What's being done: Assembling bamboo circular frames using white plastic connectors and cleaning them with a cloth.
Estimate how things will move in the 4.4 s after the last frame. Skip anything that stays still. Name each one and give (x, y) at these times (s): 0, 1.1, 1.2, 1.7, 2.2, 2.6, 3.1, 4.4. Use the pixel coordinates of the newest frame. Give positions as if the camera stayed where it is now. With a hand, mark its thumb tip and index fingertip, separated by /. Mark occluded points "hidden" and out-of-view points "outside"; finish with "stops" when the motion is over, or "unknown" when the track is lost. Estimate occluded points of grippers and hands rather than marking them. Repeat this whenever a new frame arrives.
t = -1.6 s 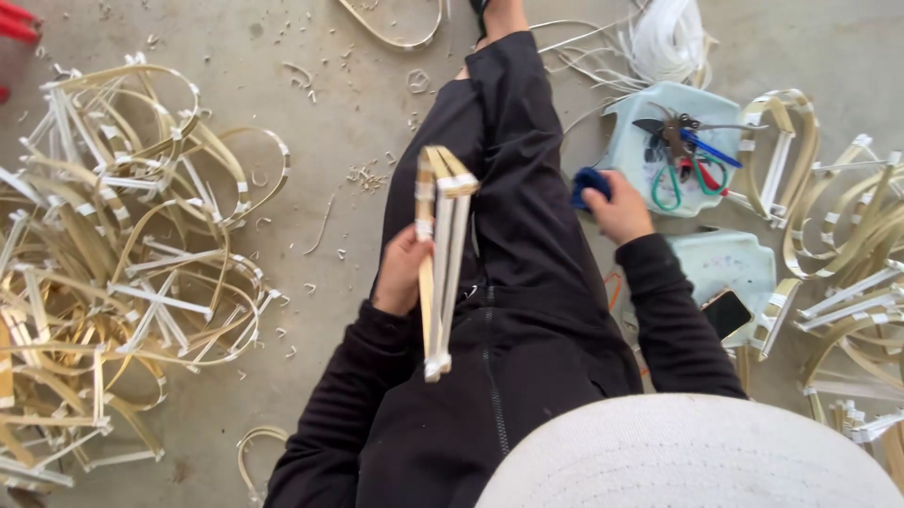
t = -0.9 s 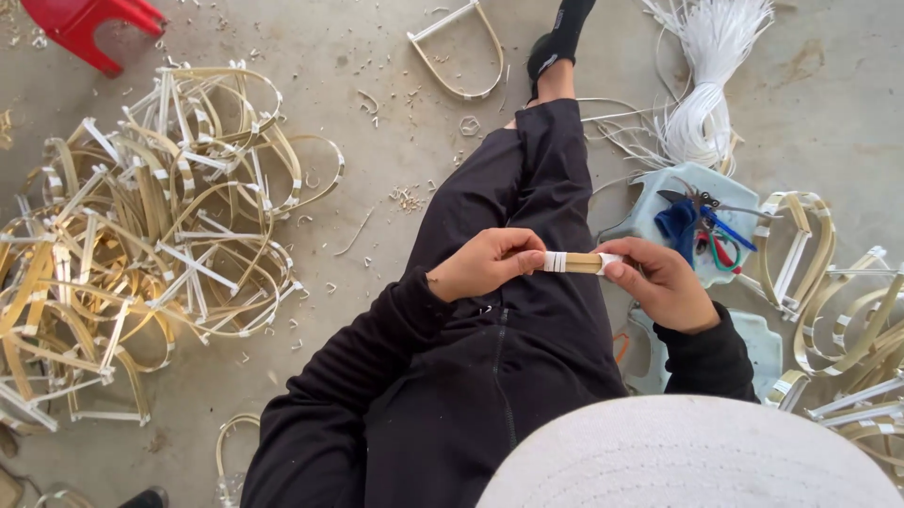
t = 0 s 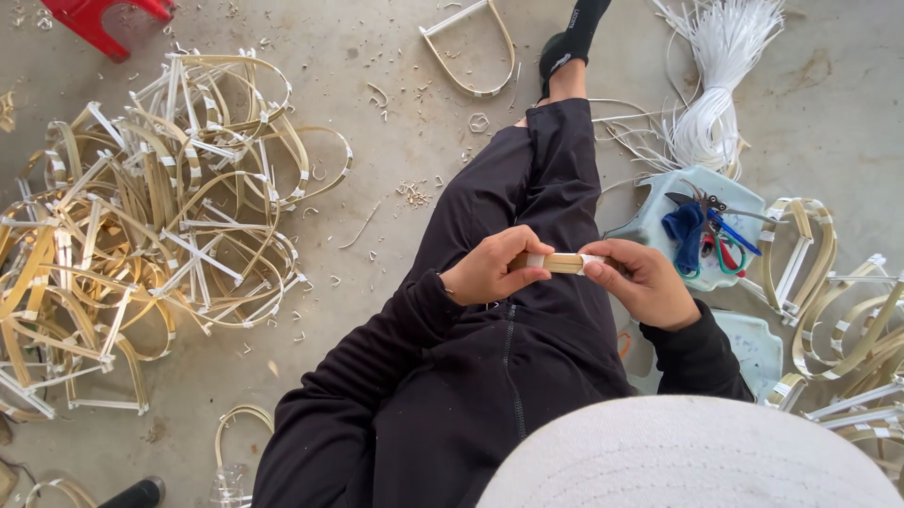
D-shaped bamboo frame with white crossbar: (564, 262) (556, 290) (550, 273) (548, 264) (543, 278) (539, 280) (520, 276) hidden
left hand: (545, 277)/(546, 255) (526, 279)/(528, 287) (514, 264)/(514, 272) (514, 309)/(512, 260) (471, 214)/(465, 190) (472, 212)/(470, 217) (447, 199)/(459, 202) (466, 258)/(431, 217)
right hand: (591, 268)/(582, 258) (587, 303)/(581, 311) (589, 293)/(576, 295) (639, 225)/(608, 232) (642, 266)/(616, 291) (638, 285)/(608, 303) (593, 305)/(570, 286) (847, 283)/(843, 282)

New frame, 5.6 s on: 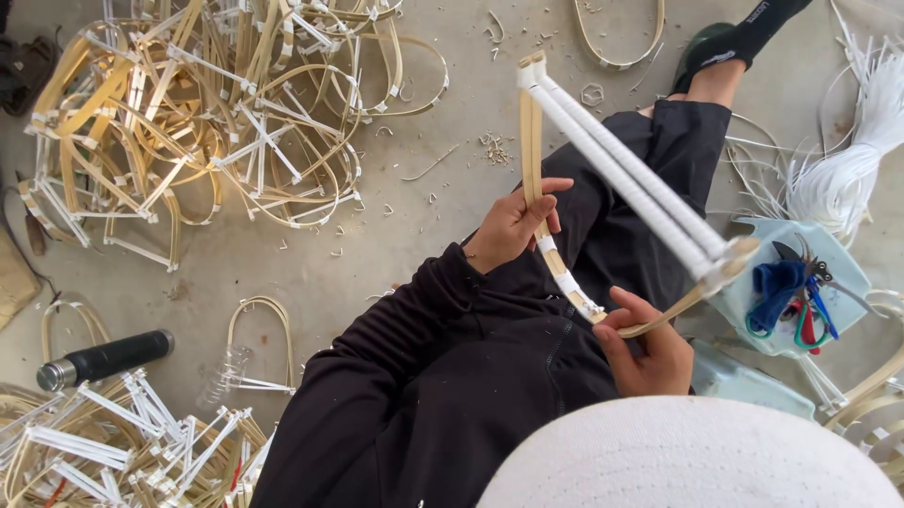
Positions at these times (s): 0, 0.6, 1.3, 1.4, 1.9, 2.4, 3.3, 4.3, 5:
D-shaped bamboo frame with white crossbar: (610, 219) (717, 303) (700, 248) (685, 224) (661, 174) (666, 192) (689, 268) (636, 202) (617, 272)
blue cloth: (773, 294) (773, 294) (773, 294) (773, 294) (803, 353) (750, 396) stops
green-handled scissors: (802, 319) (802, 319) (802, 319) (802, 319) (802, 319) (781, 319) (655, 294) (761, 306) (773, 315)
left hand: (550, 197)/(569, 181) (588, 248)/(602, 212) (595, 282)/(605, 279) (592, 269)/(603, 266) (597, 258)/(604, 253) (593, 263)/(600, 254) (582, 272)/(604, 255) (567, 262)/(584, 260) (554, 177)/(590, 189)
right hand: (598, 327)/(620, 292) (669, 313)/(673, 288) (766, 288)/(777, 276) (805, 312)/(822, 300) (826, 385)/(826, 368) (771, 328)/(836, 307) (636, 289)/(647, 272) (744, 310)/(816, 300) (711, 296)/(673, 298)

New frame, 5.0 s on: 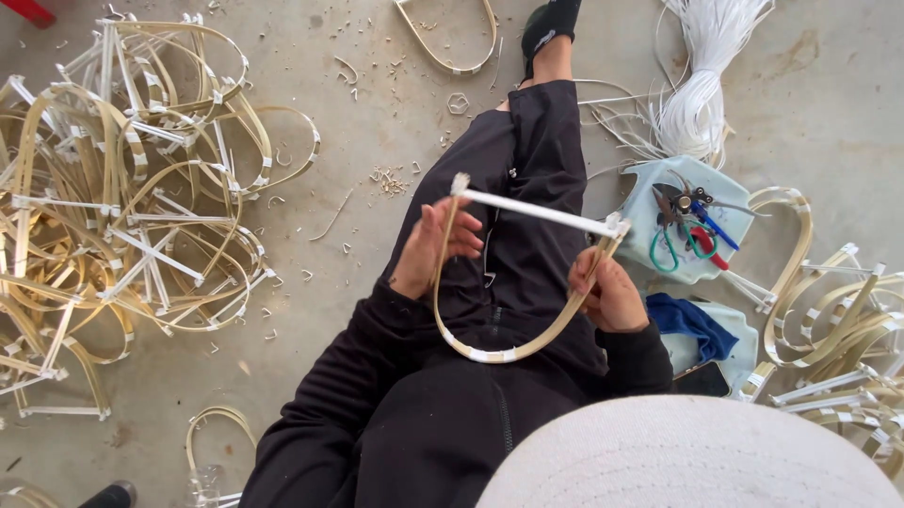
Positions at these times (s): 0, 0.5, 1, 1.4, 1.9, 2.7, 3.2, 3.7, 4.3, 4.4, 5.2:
D-shaped bamboo frame with white crossbar: (520, 271) (526, 292) (514, 274) (425, 274) (413, 275) (428, 308) (470, 369) (462, 396) (464, 389) (468, 389) (471, 383)
green-handled scissors: (678, 237) (678, 237) (678, 237) (678, 237) (695, 241) (604, 281) stops
red-handled pruning shears: (689, 214) (689, 214) (689, 214) (689, 214) (689, 214) (700, 223) (645, 284) (616, 311) (583, 315) (572, 328) (553, 318)
left hand: (432, 207)/(473, 202) (453, 225)/(460, 198) (454, 185)/(471, 164) (467, 208)/(486, 210) (470, 217)/(478, 217) (466, 233)/(480, 229) (522, 270)/(542, 268) (518, 293)/(538, 274) (516, 287)/(536, 272) (522, 288)/(537, 284) (519, 288)/(528, 289)
right hand: (610, 258)/(583, 271) (596, 334)/(586, 336) (577, 346)/(561, 325) (702, 242)/(716, 231) (715, 236)/(734, 210) (696, 260)/(745, 209) (627, 325)/(618, 308) (585, 355)/(591, 325) (587, 379)/(576, 322) (582, 387)/(571, 321) (553, 351)/(552, 320)

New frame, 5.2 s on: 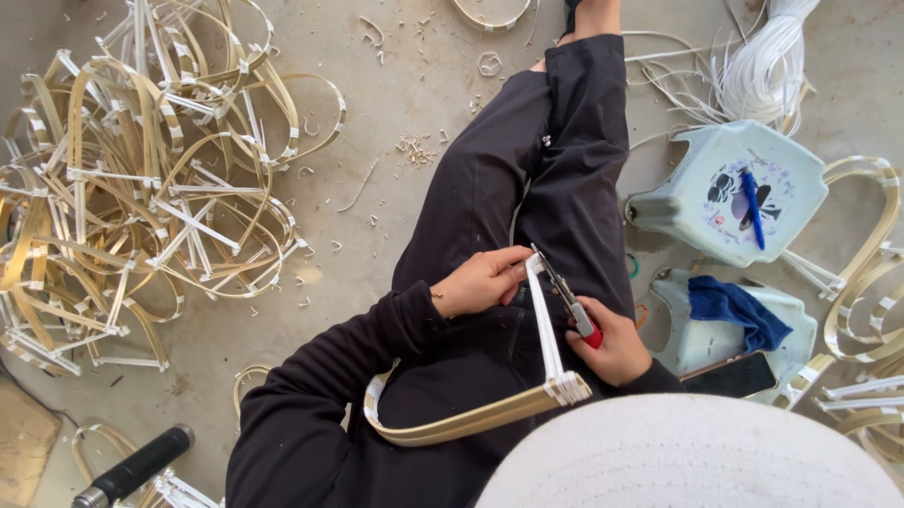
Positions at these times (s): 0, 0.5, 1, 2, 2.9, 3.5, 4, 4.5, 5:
D-shaped bamboo frame with white crossbar: (477, 364) (482, 267) (497, 216) (573, 206) (592, 228) (575, 226) (570, 209) (591, 188) (613, 261)
blue cloth: (737, 309) (737, 309) (737, 309) (564, 217) (668, 145) (602, 206) (598, 213) (593, 221) (569, 215)
red-handled pruning shears: (568, 301) (677, 199) (746, 190) stops
left hand: (531, 269)/(542, 269) (496, 173)/(503, 159) (435, 247)/(420, 194) (525, 240)/(529, 241) (524, 276)/(545, 257) (524, 283)/(546, 267) (521, 282)/(529, 274) (460, 202)/(448, 173) (494, 242)/(515, 230)
right hand: (568, 334)/(569, 302) (647, 246)/(664, 214) (796, 256)/(811, 250) (551, 220)/(564, 201) (638, 161)/(663, 151) (606, 186)/(630, 158) (569, 208)/(579, 177) (592, 260)/(581, 235) (586, 216)/(591, 220)

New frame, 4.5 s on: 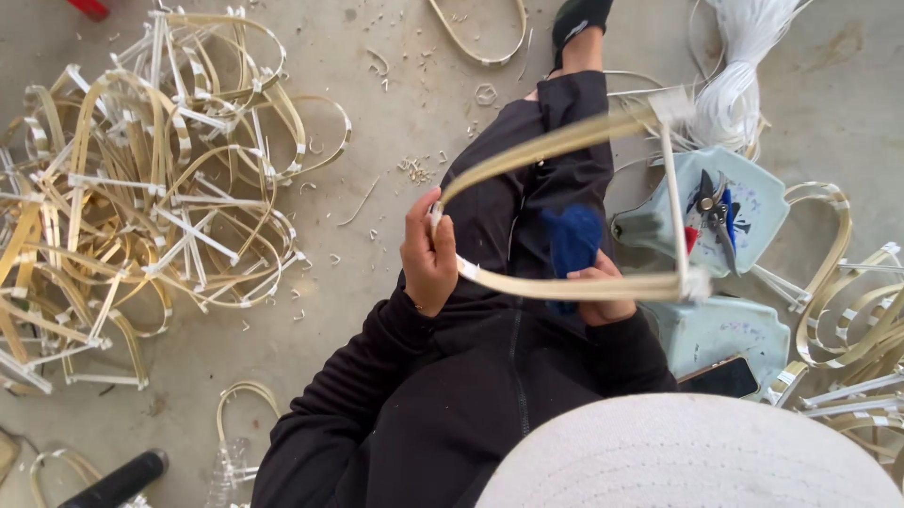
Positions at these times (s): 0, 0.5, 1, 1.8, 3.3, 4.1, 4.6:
D-shaped bamboo frame with white crossbar: (572, 212) (593, 281) (561, 209) (568, 225) (537, 231) (575, 257) (579, 162)
blue cloth: (573, 243) (552, 237) (490, 272) (501, 261) (581, 203) (535, 254) (525, 279)
left hand: (449, 222)/(438, 194) (481, 261)/(500, 251) (497, 277)/(497, 277) (506, 287)/(512, 283) (497, 312)/(492, 320) (487, 291)/(504, 276) (488, 232)/(478, 204)
right hand: (573, 280)/(562, 256) (567, 239)/(572, 242) (508, 271)/(502, 258) (511, 255)/(534, 227) (595, 191)/(593, 176) (559, 257)/(558, 256) (528, 270)/(530, 243)

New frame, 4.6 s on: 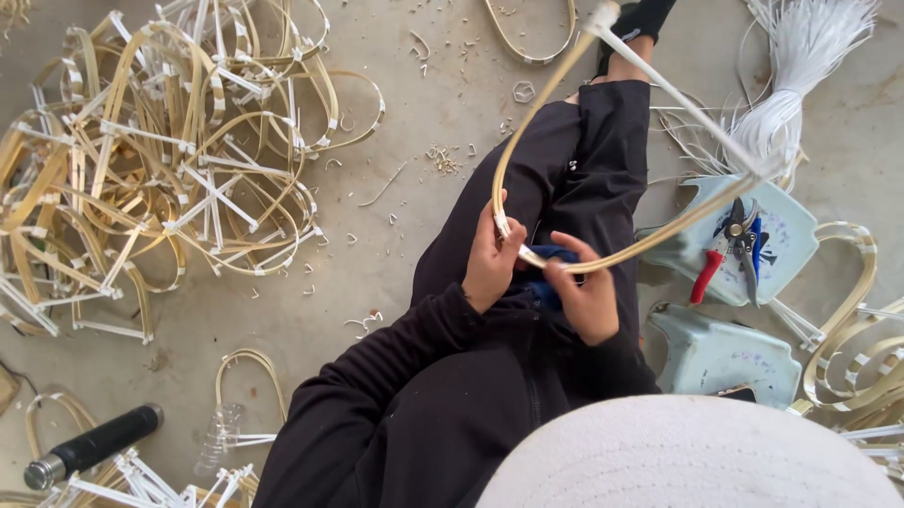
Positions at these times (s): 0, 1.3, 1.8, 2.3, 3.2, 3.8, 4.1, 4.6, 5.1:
D-shaped bamboo frame with white crossbar: (614, 162) (547, 249) (559, 220) (529, 179) (553, 248) (528, 228) (525, 235) (497, 265) (503, 278)
blue cloth: (548, 275) (519, 241) (537, 210) (713, 213) (777, 228) stops
left hand: (513, 224)/(505, 195) (516, 258)/(522, 255) (519, 252)/(535, 243) (506, 255)/(526, 245) (476, 198)/(477, 177) (452, 171)/(462, 159) (453, 176)/(467, 164) (461, 178)/(443, 148) (464, 187)/(450, 159)
right hand: (549, 266)/(554, 239) (522, 240)/(527, 223) (551, 207)/(563, 203) (700, 213)/(726, 201) (611, 265)/(609, 265) (566, 328)/(565, 300) (560, 341)/(561, 318) (527, 382)/(530, 369) (525, 395)/(527, 384)

